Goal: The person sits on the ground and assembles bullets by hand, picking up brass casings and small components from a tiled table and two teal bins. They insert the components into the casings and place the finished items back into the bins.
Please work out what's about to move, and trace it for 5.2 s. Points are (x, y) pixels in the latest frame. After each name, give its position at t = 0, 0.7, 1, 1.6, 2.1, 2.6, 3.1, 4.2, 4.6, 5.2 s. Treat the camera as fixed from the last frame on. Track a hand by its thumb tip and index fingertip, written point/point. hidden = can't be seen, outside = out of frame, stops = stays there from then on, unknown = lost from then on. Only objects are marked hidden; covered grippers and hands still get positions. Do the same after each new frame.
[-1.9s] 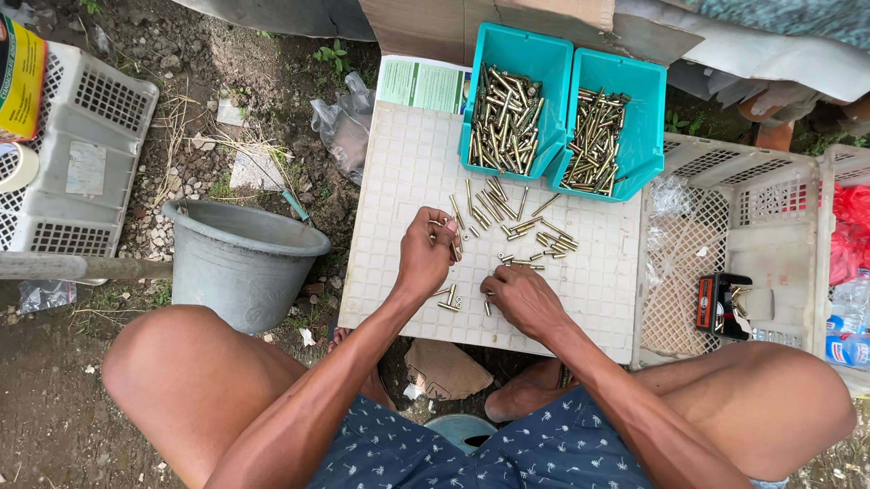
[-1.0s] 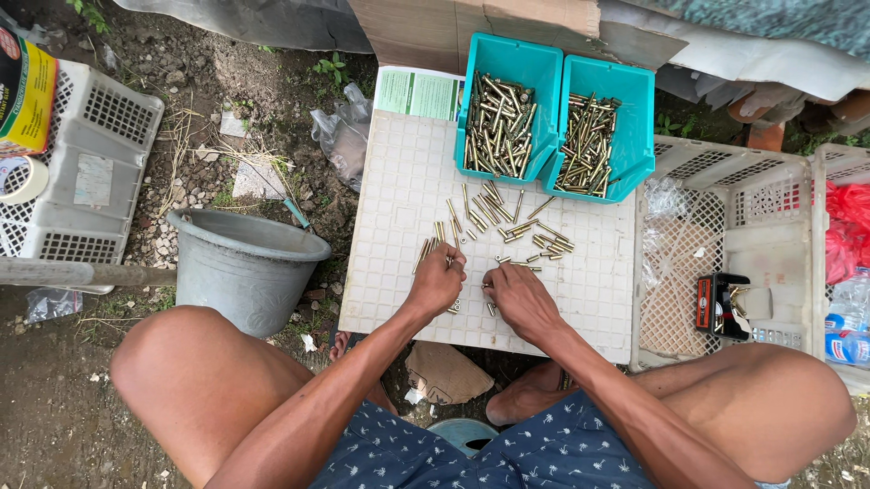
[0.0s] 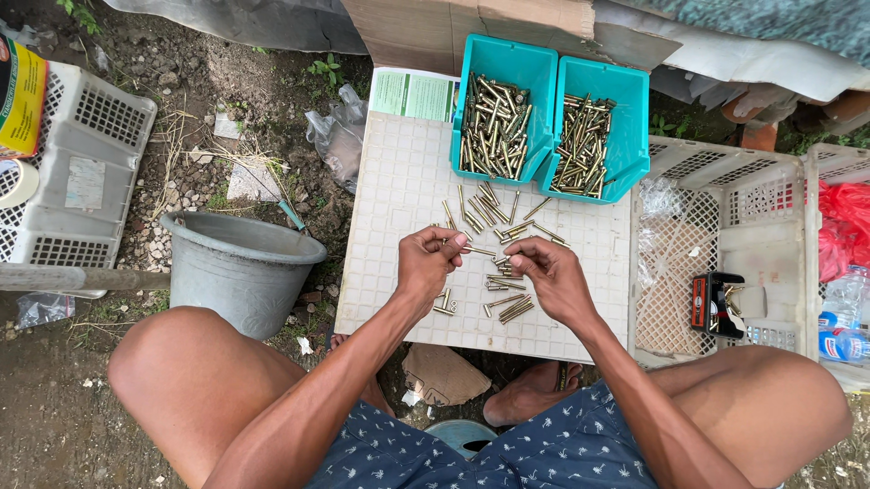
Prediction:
brass tube casing: (465, 249) (463, 253) (466, 258) (466, 255) (475, 261) (477, 261) (475, 257) (478, 272) (472, 272) (462, 270)
left hand: (465, 238)/(465, 237) (472, 245)/(471, 245) (472, 252)/(469, 249) (462, 245)/(461, 245) (472, 250)/(472, 252) (466, 264)/(472, 262) (465, 270)/(471, 263) (485, 263)/(491, 259) (488, 277)/(493, 272) (464, 256)/(474, 260)
right hand: (511, 258)/(506, 251) (505, 265)/(497, 257) (503, 271)/(499, 265) (500, 260)/(502, 244) (490, 268)/(497, 258) (512, 262)/(510, 255) (498, 290)/(499, 281) (476, 285)/(477, 279) (488, 268)/(497, 255) (499, 250)/(492, 249)

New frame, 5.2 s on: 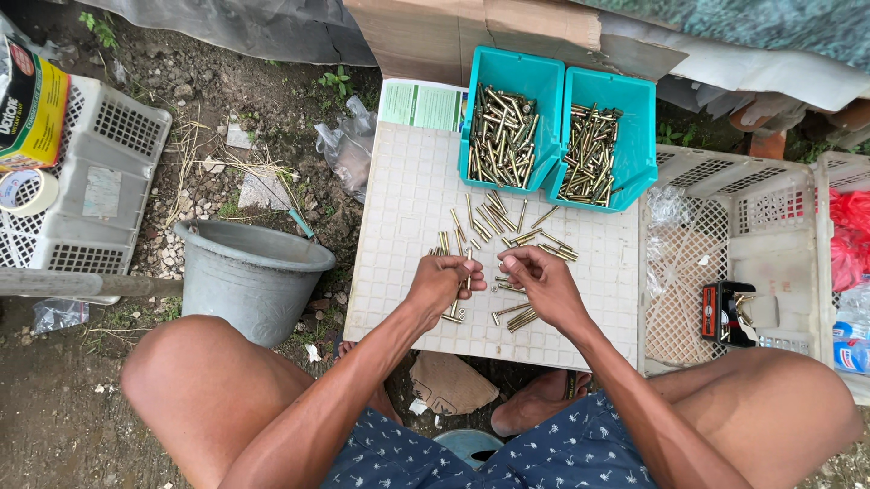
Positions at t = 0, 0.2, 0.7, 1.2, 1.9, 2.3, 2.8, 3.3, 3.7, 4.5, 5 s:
long brass sleeve bolt: hidden hidden hidden hidden hidden hidden hidden (471, 240) (451, 232) (452, 232) (477, 254)
left hand: (471, 264)/(481, 268) (466, 254)/(475, 256) (470, 257)/(480, 262) (468, 261)/(480, 266) (453, 243)/(463, 244) (458, 248)/(467, 248) (475, 243)/(483, 242) (472, 238)/(477, 239) (455, 231)/(459, 229) (449, 216)/(456, 211) (474, 231)/(482, 228)
right hand: (506, 259)/(499, 258) (506, 284)/(504, 279) (499, 295)/(498, 291) (512, 272)/(514, 263) (485, 305)/(481, 300) (524, 275)/(520, 266) (577, 268)/(574, 261) (558, 293)/(557, 286) (486, 268)/(481, 264) (467, 261)/(466, 258) (480, 269)/(476, 271)

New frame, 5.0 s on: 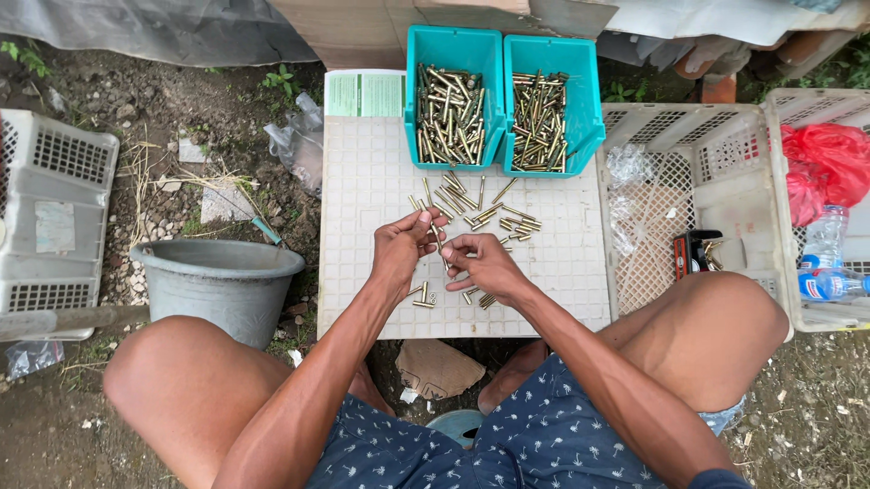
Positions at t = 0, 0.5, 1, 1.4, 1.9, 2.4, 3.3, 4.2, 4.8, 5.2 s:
long brass sleeve bolt: (436, 236) (462, 246) (468, 236) (463, 228) (469, 229) (466, 233) (433, 252) (411, 247) hidden hidden
left hand: (429, 214)/(438, 211) (462, 230)/(469, 226) (468, 223)/(476, 217) (458, 215)/(469, 213) (469, 210)/(481, 214) (468, 210)/(483, 214) (439, 238)/(450, 238) (420, 229)/(429, 222) (456, 225)/(461, 217) (450, 223)/(456, 214)
right hand: (442, 251)/(439, 254) (469, 244)/(463, 244) (482, 229)/(479, 218) (482, 226)/(479, 214) (557, 218)/(542, 209) (534, 146)/(532, 150) (524, 165)/(523, 163) (525, 147)/(524, 148) (468, 220)/(462, 215) (461, 228)/(455, 223)

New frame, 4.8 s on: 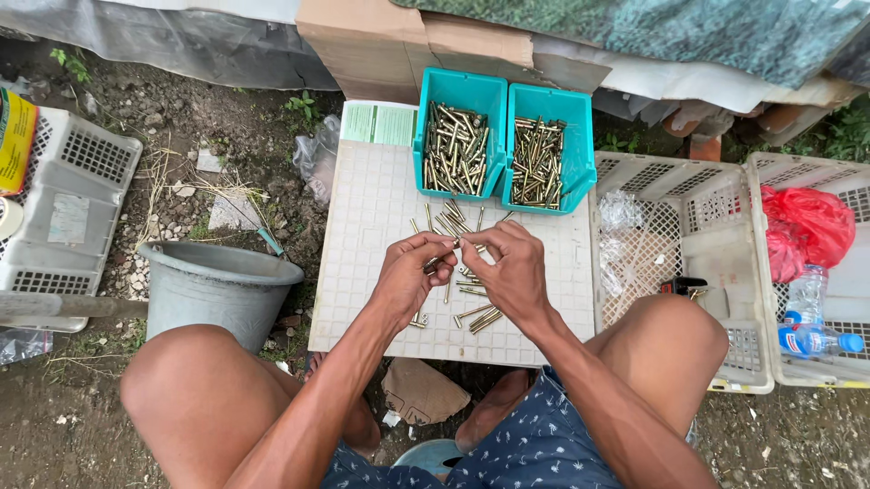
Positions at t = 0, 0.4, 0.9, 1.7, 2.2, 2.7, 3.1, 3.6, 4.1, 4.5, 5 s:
left hand: (451, 246)/(457, 240) (447, 245)/(453, 237) (443, 235)/(442, 237) (448, 252)/(446, 256) (444, 252)/(444, 257) (445, 256)/(442, 262) (451, 258)/(448, 264) (455, 249)/(455, 262) (438, 256)/(443, 276) (436, 254)/(440, 276) (439, 251)/(445, 265)
right hand: (463, 241)/(458, 237) (456, 249)/(450, 244) (472, 239)/(463, 225) (449, 254)/(445, 239) (449, 258)/(444, 244) (448, 263)/(447, 250) (453, 242)/(460, 265) (461, 257)/(455, 242) (470, 253)/(464, 226) (473, 253)/(465, 252) (479, 237)/(478, 265)

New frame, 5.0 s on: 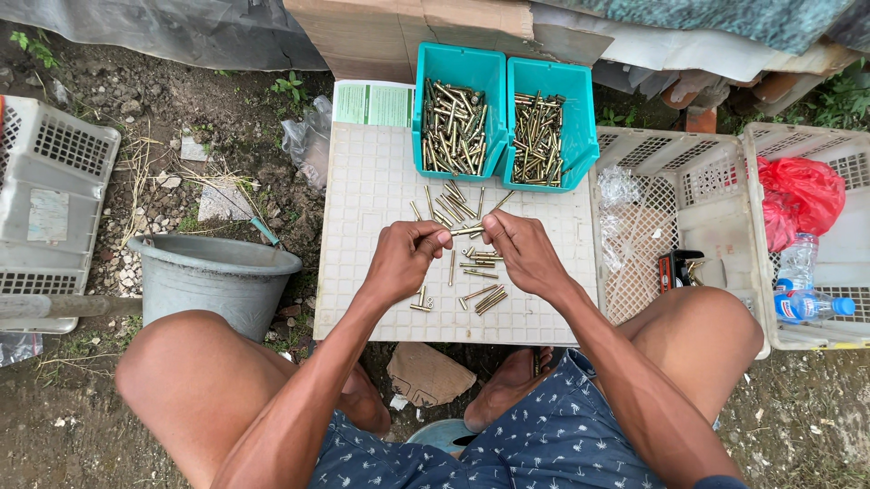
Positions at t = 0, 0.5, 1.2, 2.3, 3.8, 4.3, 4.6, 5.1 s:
brass tube casing: (466, 231) (458, 233) (449, 266) (517, 239) hidden hidden hidden hidden
left hand: (446, 233)/(453, 247) (430, 240)/(442, 242) (425, 256)/(427, 243) (386, 265)/(384, 254) (427, 262)/(417, 259) (480, 286)/(482, 276) (443, 251)/(448, 249) (418, 226)/(421, 228)
right hand: (488, 217)/(487, 246) (480, 212)/(482, 246) (464, 285)/(468, 289) (511, 247)/(509, 242) (490, 302)/(492, 291) (488, 282)/(489, 276) (485, 250)/(484, 242) (466, 258)/(465, 249)

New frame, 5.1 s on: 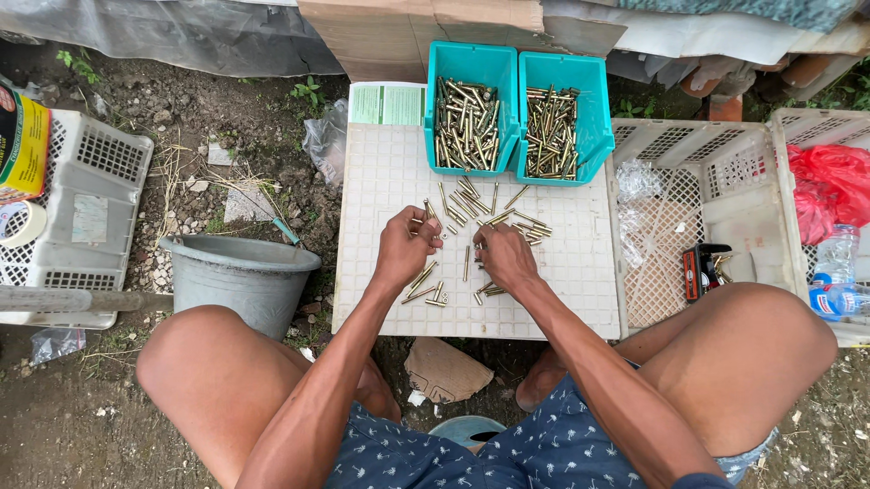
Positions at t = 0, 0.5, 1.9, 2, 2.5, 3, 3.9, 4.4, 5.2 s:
brass sleeve with screw: (417, 223) (403, 218) (436, 213) (439, 212) (458, 219) (458, 216) (452, 252) (426, 239) hidden
left hand: (433, 221)/(435, 223) (421, 219)/(422, 218) (423, 196)/(425, 198) (424, 195)/(431, 199) (453, 206)/(464, 205) (441, 200)/(448, 195) (462, 250)/(467, 251) (419, 239)/(428, 237) (426, 234)/(428, 236)
right hand: (481, 253)/(480, 244) (484, 239)/(482, 235) (456, 230)/(458, 225) (457, 228)/(459, 224) (468, 224)/(467, 217) (472, 231)/(476, 222) (471, 223)/(471, 246) (470, 224)/(459, 214) (472, 221)/(470, 222)

